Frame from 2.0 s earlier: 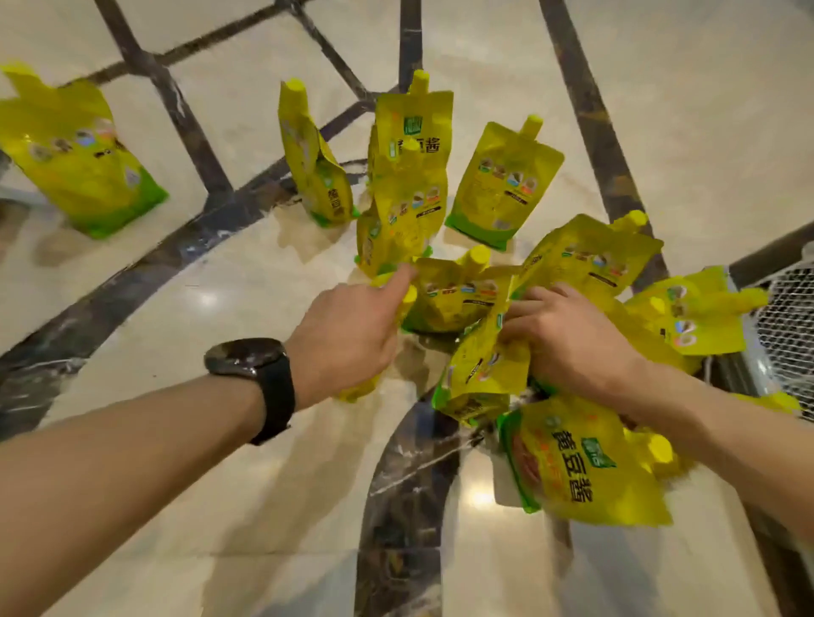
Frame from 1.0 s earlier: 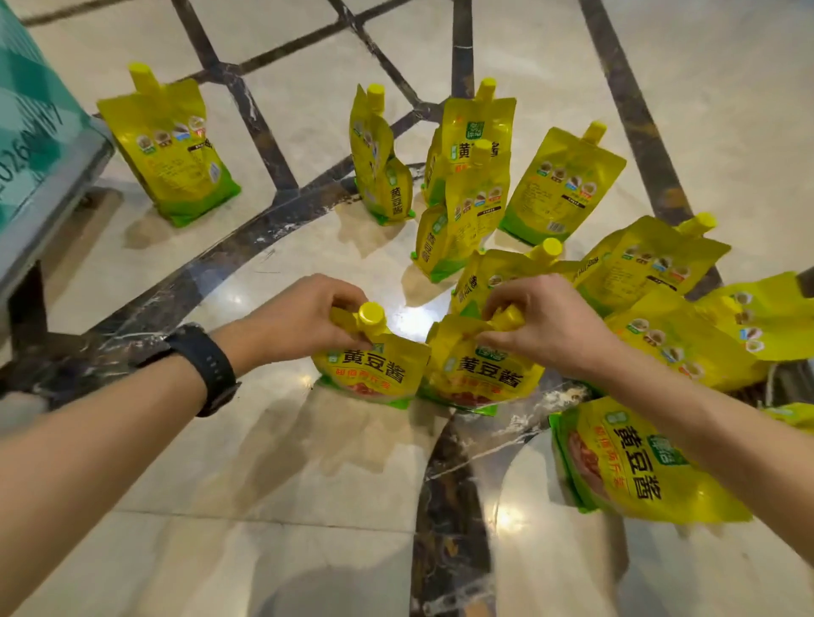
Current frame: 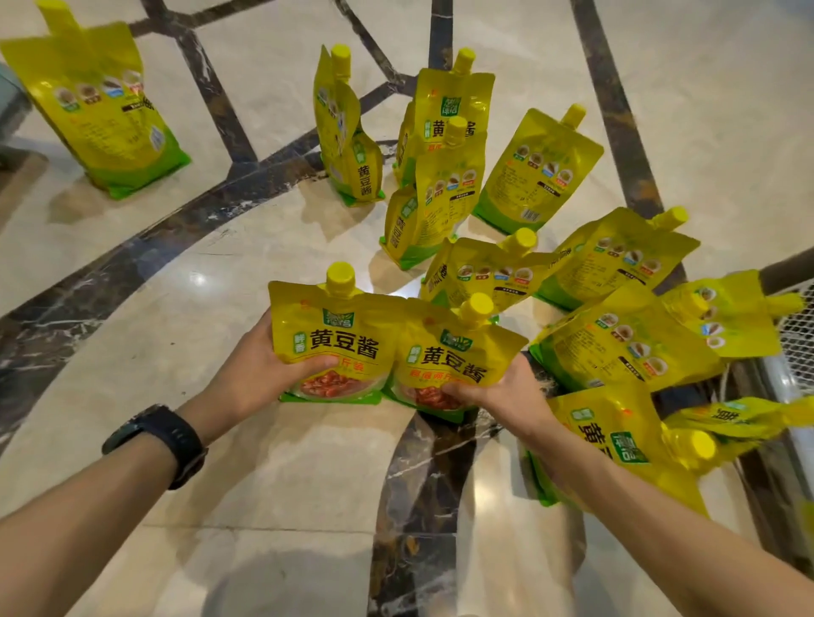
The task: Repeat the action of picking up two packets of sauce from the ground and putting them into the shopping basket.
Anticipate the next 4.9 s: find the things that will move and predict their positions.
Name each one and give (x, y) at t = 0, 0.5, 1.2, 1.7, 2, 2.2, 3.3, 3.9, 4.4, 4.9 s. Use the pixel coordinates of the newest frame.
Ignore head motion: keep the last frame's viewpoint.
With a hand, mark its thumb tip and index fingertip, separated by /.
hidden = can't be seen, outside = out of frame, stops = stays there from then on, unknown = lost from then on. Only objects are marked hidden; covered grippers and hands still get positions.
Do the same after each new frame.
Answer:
yellow soybean paste pouch: (334, 346) (342, 335) (343, 338) (339, 374) (335, 378) (329, 390) (325, 389) (324, 392) hidden hidden
yellow soybean paste pouch: (452, 363) (446, 352) (442, 356) (435, 408) (434, 407) (435, 408) (435, 403) (437, 410) hidden hidden
left hand: (335, 364)/(317, 312) (342, 351)/(313, 295) (341, 384)/(321, 306) (344, 383)/(312, 356) (342, 383)/(309, 359) (338, 394)/(308, 367) (320, 364)/(318, 372) (339, 412)/(327, 366) unknown
right hand: (441, 385)/(462, 338) (432, 379)/(459, 333) (434, 388)/(447, 343) (433, 398)/(433, 389) (424, 406)/(431, 389) (429, 416)/(435, 393) (430, 404)/(430, 395) (430, 420)/(427, 395) unknown

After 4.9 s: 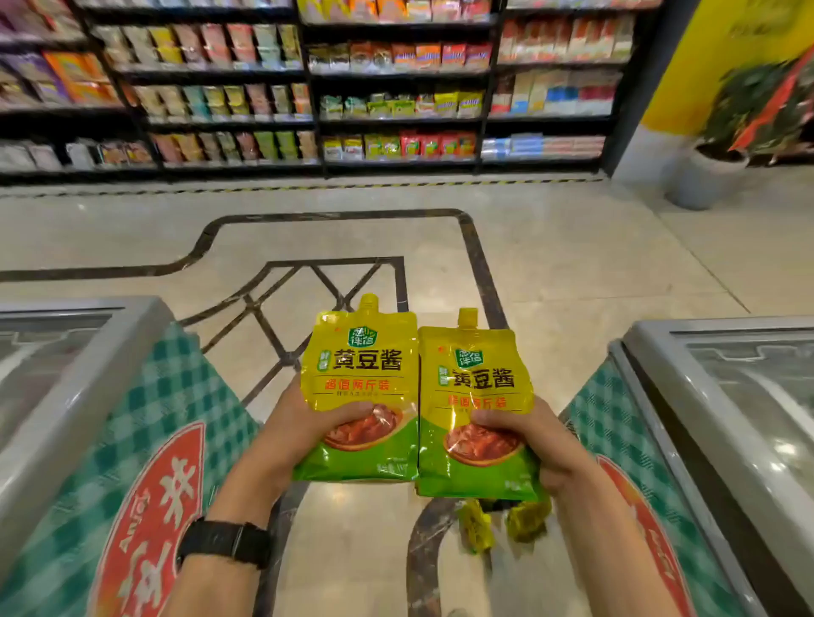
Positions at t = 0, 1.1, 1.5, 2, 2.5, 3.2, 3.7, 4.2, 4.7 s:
yellow soybean paste pouch: (361, 396) outside hidden hidden hidden hidden hidden hidden hidden
yellow soybean paste pouch: (476, 412) outside hidden hidden hidden hidden hidden hidden hidden
left hand: (371, 417)/(355, 375) outside unknown
right hand: (469, 431)/(467, 399) outside unknown

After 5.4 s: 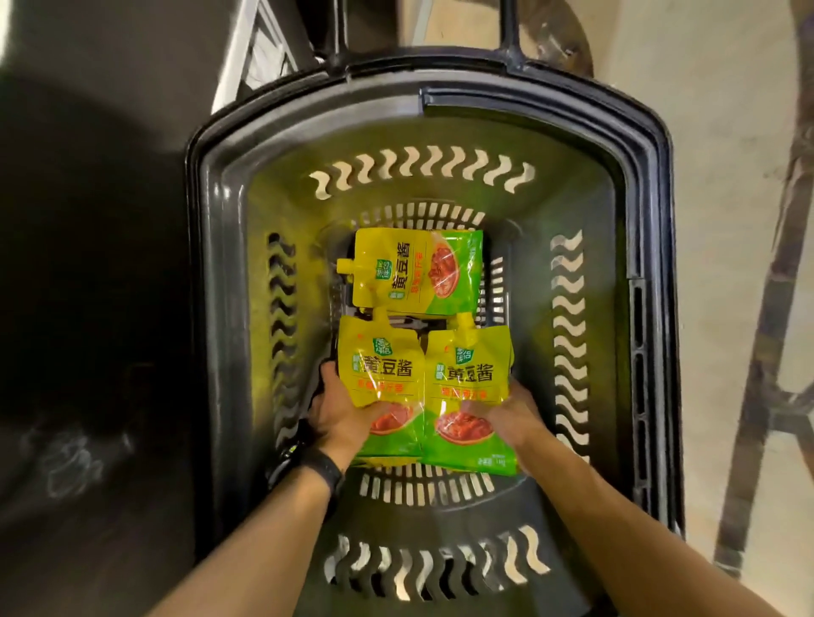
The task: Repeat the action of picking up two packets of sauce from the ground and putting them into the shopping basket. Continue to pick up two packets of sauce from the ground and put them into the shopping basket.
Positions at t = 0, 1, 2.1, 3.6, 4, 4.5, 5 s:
yellow soybean paste pouch: (383, 388) (392, 436) (389, 440) hidden hidden hidden hidden
yellow soybean paste pouch: (469, 399) (487, 423) (489, 435) hidden hidden hidden hidden
left hand: (393, 405)/(344, 368) (428, 441)/(413, 394) (431, 462)/(408, 395) unknown
right hand: (457, 408)/(473, 382) (460, 435)/(459, 387) (493, 502)/(491, 418) unknown

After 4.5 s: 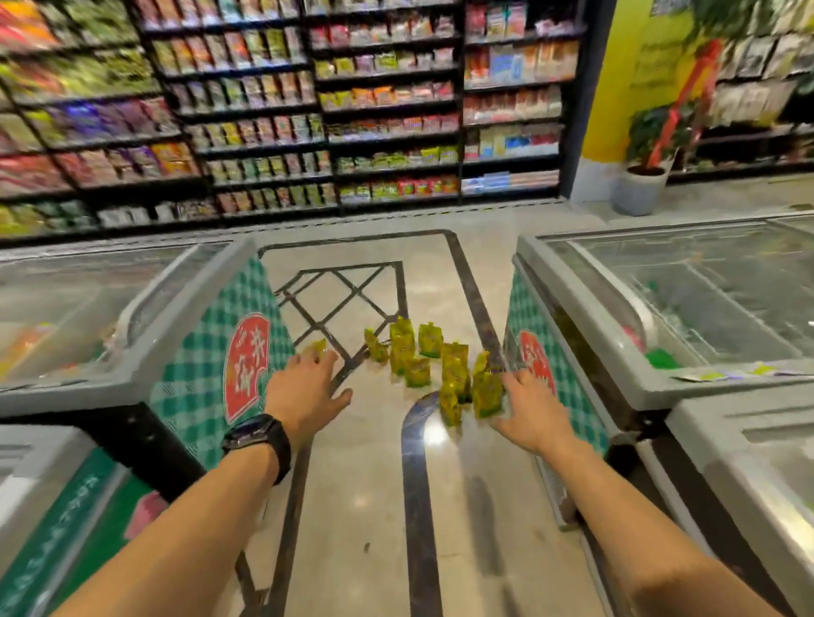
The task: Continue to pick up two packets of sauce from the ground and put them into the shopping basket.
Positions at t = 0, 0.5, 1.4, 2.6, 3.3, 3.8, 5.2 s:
yellow soybean paste pouch: (402, 355) (402, 355) (402, 355) (388, 358) (386, 365) (385, 367) (387, 381)
left hand: (356, 386)/(337, 353) (374, 315)/(359, 300) (380, 276)/(373, 271) (389, 350)/(389, 354) (377, 358)/(378, 356) (379, 357)/(380, 354) (391, 376)/(384, 376)
right hand: (487, 417)/(498, 383) (448, 329)/(453, 302) (419, 292)/(424, 284) (409, 367)/(413, 371) (412, 361)/(411, 360) (411, 352)/(415, 354) (410, 373)/(414, 370)

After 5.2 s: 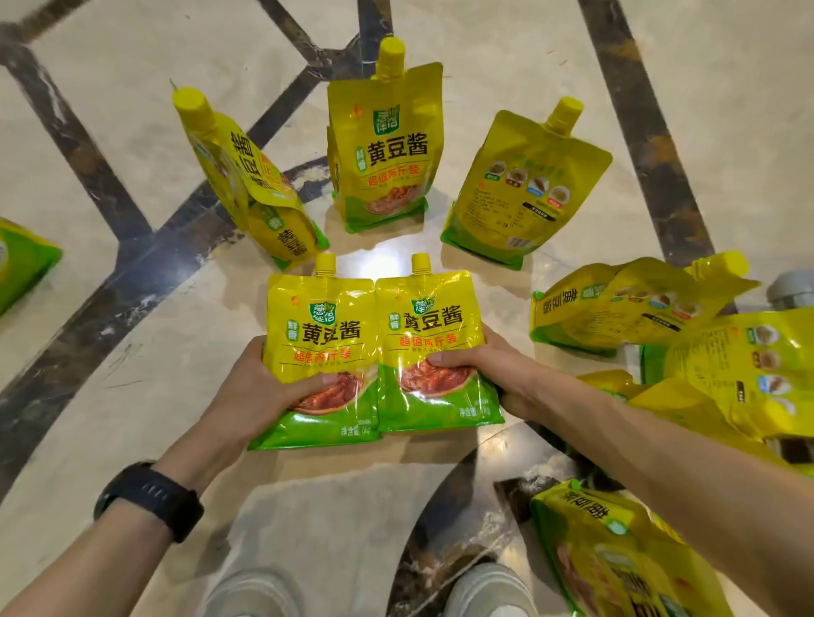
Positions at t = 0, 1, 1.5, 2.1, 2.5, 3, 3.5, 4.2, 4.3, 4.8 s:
left hand: (336, 381)/(305, 343) (321, 365)/(312, 346) (339, 384)/(314, 340) unknown
right hand: (426, 363)/(432, 330) (442, 350)/(429, 360) (435, 374)/(428, 356) unknown

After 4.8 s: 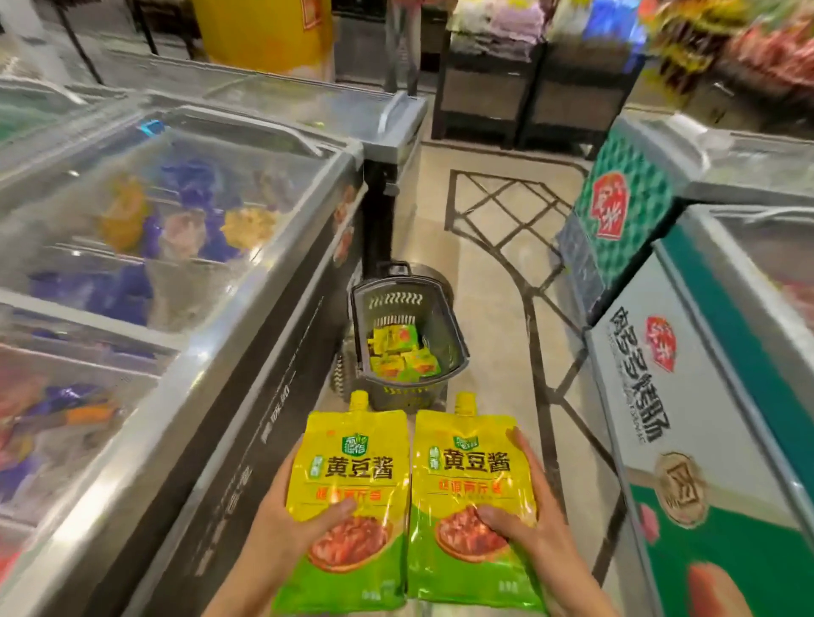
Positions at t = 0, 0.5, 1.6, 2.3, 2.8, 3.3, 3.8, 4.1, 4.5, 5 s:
yellow soybean paste pouch: (347, 509) (370, 327) (396, 354) (393, 364) (389, 366) (389, 366) (392, 362) (392, 362) (392, 362) hidden
yellow soybean paste pouch: (471, 506) (441, 317) (393, 332) (394, 333) (392, 331) (394, 332) (395, 333) (395, 333) (395, 333) hidden
left hand: (354, 516)/(319, 442) (374, 324)/(346, 304) (401, 352)/(375, 341) (399, 358)/(394, 349) (403, 360)/(398, 352) (401, 361)/(397, 353) (399, 316)/(390, 314) (394, 267)/(382, 261) (371, 228)/(349, 220) (271, 364)/(222, 378)
right hand: (472, 523)/(504, 437) (442, 315)/(457, 279) (396, 330)/(375, 319) (399, 337)/(390, 331) (391, 334)/(383, 328) (394, 337)/(384, 329) (410, 309)/(404, 293) (422, 256)/(410, 237) (401, 217)/(382, 193) (310, 308)/(259, 282)

